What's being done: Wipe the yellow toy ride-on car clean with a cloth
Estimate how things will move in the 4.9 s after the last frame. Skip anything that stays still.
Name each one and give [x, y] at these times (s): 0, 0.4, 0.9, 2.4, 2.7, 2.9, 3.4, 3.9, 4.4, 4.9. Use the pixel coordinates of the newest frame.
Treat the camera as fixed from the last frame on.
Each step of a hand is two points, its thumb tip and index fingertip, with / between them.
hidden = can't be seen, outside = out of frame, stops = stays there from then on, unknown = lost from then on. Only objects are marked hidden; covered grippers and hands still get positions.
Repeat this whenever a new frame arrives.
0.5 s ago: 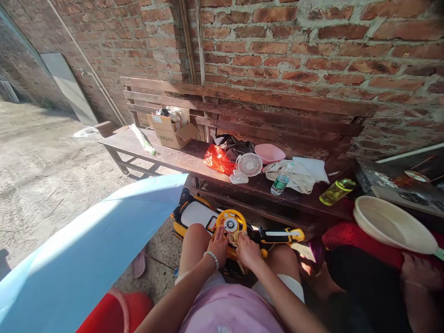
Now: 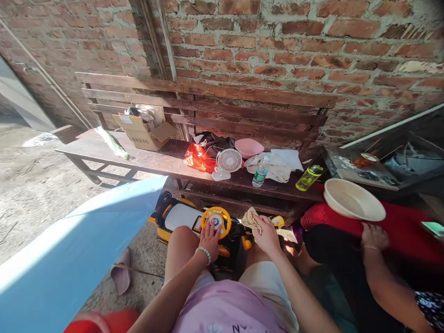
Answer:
pale yellow cloth: [250, 218] [259, 221] [256, 221] [282, 227] [276, 221] [276, 223] [283, 220] [276, 223] [256, 234] [271, 225]
right hand: [255, 228]/[249, 214] [265, 225]/[261, 220] [258, 226]/[252, 223] [287, 231]/[286, 221] [276, 228]/[276, 219] [276, 231]/[274, 226] [286, 226]/[286, 215] [275, 230]/[274, 225] [261, 240]/[253, 233] [272, 231]/[269, 227]

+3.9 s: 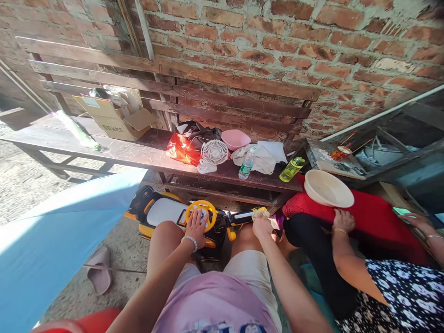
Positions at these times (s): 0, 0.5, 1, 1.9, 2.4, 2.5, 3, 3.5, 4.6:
pale yellow cloth: [261, 214] [241, 226] [256, 216] [246, 221] [241, 209] [240, 214] [271, 210] [243, 220] [249, 216]
right hand: [259, 221]/[259, 216] [246, 231]/[238, 225] [257, 222]/[254, 218] [247, 226]/[243, 222] [247, 214]/[238, 207] [242, 214]/[236, 213] [252, 208]/[253, 207] [237, 214]/[231, 213] [252, 221]/[247, 210]

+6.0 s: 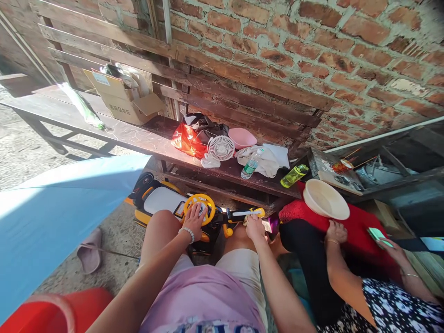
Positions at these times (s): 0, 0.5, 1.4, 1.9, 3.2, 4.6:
pale yellow cloth: [251, 218] [257, 217] [267, 215] [236, 219] [231, 220] [242, 232]

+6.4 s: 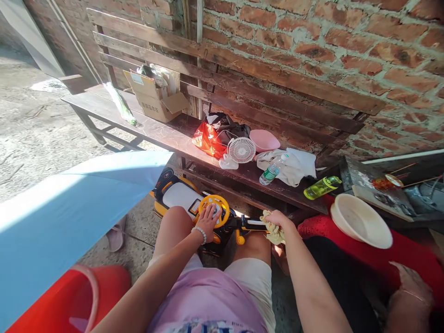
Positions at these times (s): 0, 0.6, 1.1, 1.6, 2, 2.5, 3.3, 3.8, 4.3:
pale yellow cloth: [273, 229] [258, 227] [255, 218] [248, 232] [254, 221] [272, 225] [247, 218] [245, 217] [245, 229]
right hand: [265, 221]/[267, 220] [252, 220]/[253, 218] [256, 212]/[253, 207] [250, 232]/[246, 224] [258, 227]/[255, 215] [275, 228]/[275, 217] [250, 221]/[247, 210] [246, 219]/[245, 211] [246, 235]/[245, 226]

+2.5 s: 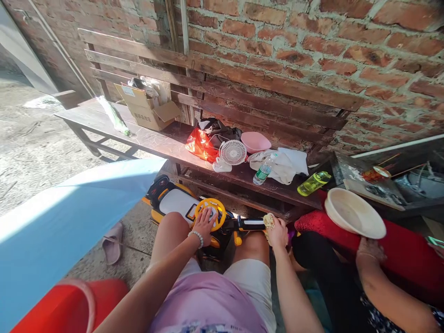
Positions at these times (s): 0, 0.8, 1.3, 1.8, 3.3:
pale yellow cloth: [269, 225] [243, 219] [242, 219] [242, 230] hidden
right hand: [272, 228]/[272, 217] [247, 222]/[243, 212] [243, 220]/[241, 212] [244, 237]/[242, 227] unknown

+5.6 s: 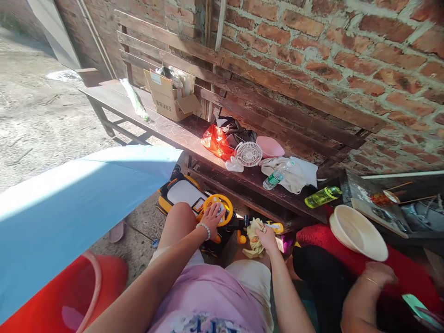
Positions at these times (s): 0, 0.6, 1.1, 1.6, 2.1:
pale yellow cloth: hidden [270, 221] [249, 214] [254, 216] [263, 222]

